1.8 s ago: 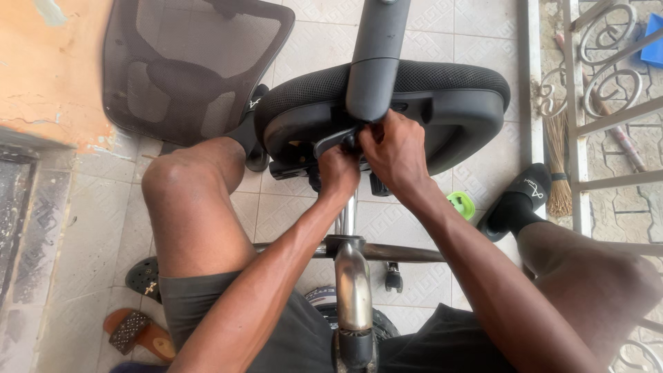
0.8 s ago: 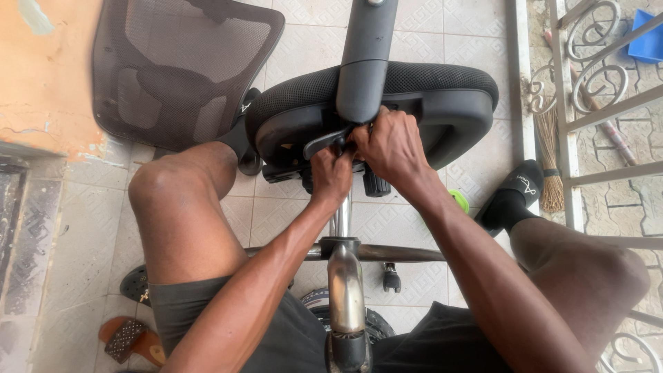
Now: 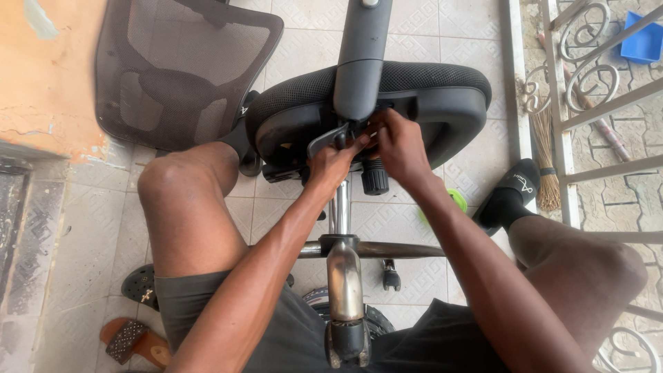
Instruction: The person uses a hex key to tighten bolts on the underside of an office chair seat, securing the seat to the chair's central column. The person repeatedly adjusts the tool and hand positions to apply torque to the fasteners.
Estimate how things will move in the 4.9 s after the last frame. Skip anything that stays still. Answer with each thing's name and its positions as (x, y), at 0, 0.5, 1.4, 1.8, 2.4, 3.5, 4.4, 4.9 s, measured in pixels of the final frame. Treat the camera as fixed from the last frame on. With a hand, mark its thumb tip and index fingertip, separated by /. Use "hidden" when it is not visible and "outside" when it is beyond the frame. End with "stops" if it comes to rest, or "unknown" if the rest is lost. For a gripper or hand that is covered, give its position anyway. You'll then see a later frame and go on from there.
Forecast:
left hand: (366, 138)/(346, 164) (351, 155)/(348, 167) (343, 151)/(338, 144) (345, 158)/(347, 155) (342, 187)/(329, 196) (397, 36)/(390, 29) (388, 38)/(383, 32) (392, 42)/(356, 22)
right hand: (385, 127)/(374, 126) (373, 161)/(379, 138) (355, 170)/(357, 152) (355, 168)/(352, 152) (357, 136)/(349, 151) (359, 136)/(350, 143) (359, 140)/(358, 144) (358, 151)/(354, 154)

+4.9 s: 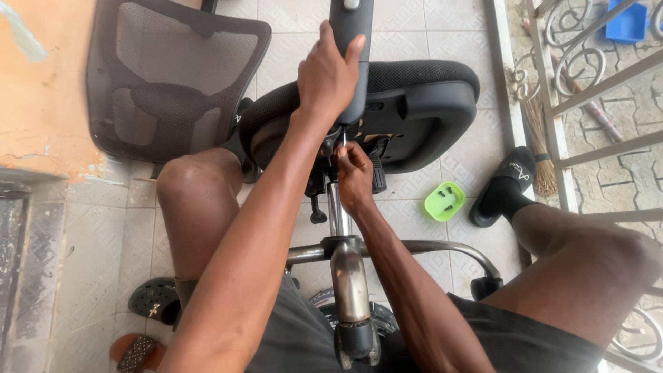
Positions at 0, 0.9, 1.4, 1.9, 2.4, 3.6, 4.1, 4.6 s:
silver hex key: (344, 140) (343, 135) (353, 152) (347, 138) (345, 142) (344, 137) stops
left hand: (359, 42)/(323, 27) (273, 141)/(260, 126) (347, 146)/(357, 160) (337, 141)/(351, 146) (340, 147)/(352, 150) (338, 142)/(352, 144) (343, 151)/(340, 169) (340, 144)/(336, 143)
right hand: (339, 149)/(335, 152) (357, 141)/(344, 137) (368, 152)/(362, 149) (354, 134)/(356, 132) (354, 141)/(353, 135) (350, 134)/(350, 127) stops

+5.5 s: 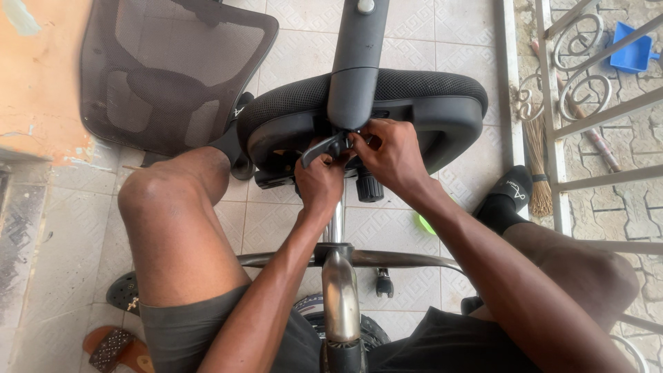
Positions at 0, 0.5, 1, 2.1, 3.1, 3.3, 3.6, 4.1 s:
left hand: (348, 150)/(342, 144) (346, 161)/(350, 154) (353, 149)/(352, 153) (355, 146)/(349, 146) (340, 159)/(336, 161) (338, 162)/(344, 160) (342, 156)/(340, 157) (346, 140)/(337, 162)
right hand: (355, 137)/(358, 134) (358, 130)/(357, 148) (361, 128)/(356, 142) (368, 124)/(366, 143) (370, 171)/(372, 142) (371, 161)/(374, 143) (357, 155)/(362, 142) (354, 151)/(360, 146)

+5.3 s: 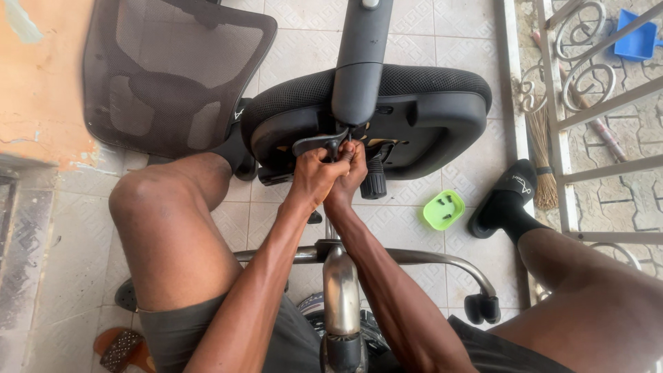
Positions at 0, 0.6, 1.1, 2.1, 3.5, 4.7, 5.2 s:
silver hex key: (349, 138) (347, 143) (345, 177) (357, 150) (357, 138) (343, 147) (342, 145)
left hand: (350, 160)/(344, 163) (346, 153)/(345, 165) (345, 156)/(343, 161) (304, 131)/(304, 133) (347, 142)/(320, 75) (325, 127)/(319, 70) (336, 132)/(319, 72)
right hand: (351, 140)/(339, 155) (346, 150)/(340, 159) (361, 186)/(348, 190) (364, 155)/(356, 147) (365, 138)/(365, 138) (342, 151)/(343, 153) (347, 156)/(339, 154)

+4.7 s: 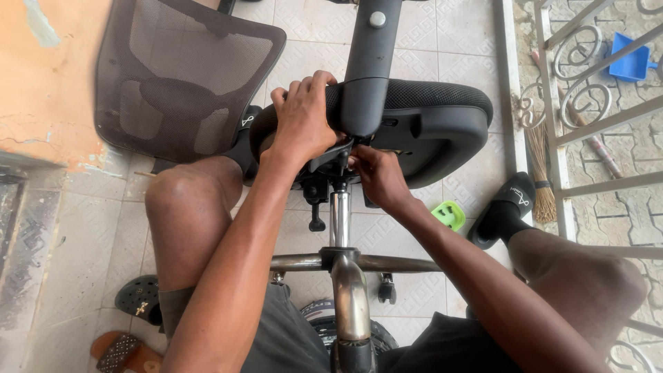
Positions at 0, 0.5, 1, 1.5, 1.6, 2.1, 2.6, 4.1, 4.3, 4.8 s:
silver hex key: (350, 154) (349, 152) (361, 148) (362, 145) (362, 145) (362, 146) (362, 145) (350, 153) (348, 154) (346, 165)
left hand: (333, 135)/(330, 80) (344, 140)/(330, 82) (342, 140)/(331, 81) (355, 146)/(331, 80) (355, 146)/(330, 80) (340, 139)/(331, 81) (341, 138)/(330, 81) (343, 128)/(334, 81) (340, 129)/(333, 83) (346, 135)/(333, 80)
right hand: (349, 159)/(350, 161) (354, 163)/(346, 161) (369, 146)/(372, 150) (369, 142)/(367, 140) (369, 141)/(367, 140) (369, 143)/(367, 143) (368, 144)/(366, 143) (345, 153)/(342, 174) (342, 155)/(348, 174) (352, 167)/(342, 171)

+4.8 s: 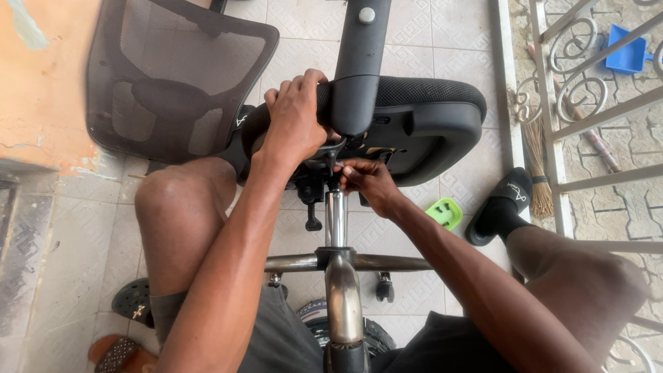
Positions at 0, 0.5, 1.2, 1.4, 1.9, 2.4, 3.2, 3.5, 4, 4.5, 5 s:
silver hex key: (340, 166) (355, 149) (356, 146) (355, 143) (357, 144) (349, 153) (346, 155) (340, 171) (358, 151) (356, 147) (361, 145)
left hand: (338, 136)/(323, 81) (317, 131)/(322, 80) (320, 133)/(323, 85) (318, 127)/(325, 84) (317, 126)/(324, 83) (316, 125)/(325, 81) (325, 129)/(328, 84) (337, 138)/(330, 85) (337, 151)/(327, 83) (339, 119)/(335, 70) (332, 145)/(328, 78)
right hand: (345, 167)/(335, 172) (369, 150)/(369, 150) (367, 143)/(370, 146) (366, 139)/(368, 141) (369, 138)/(373, 139) (351, 156)/(355, 177) (352, 155)/(342, 164) (344, 171)/(341, 184) (367, 151)/(374, 157) (363, 144)/(367, 148) (368, 139)/(371, 143)

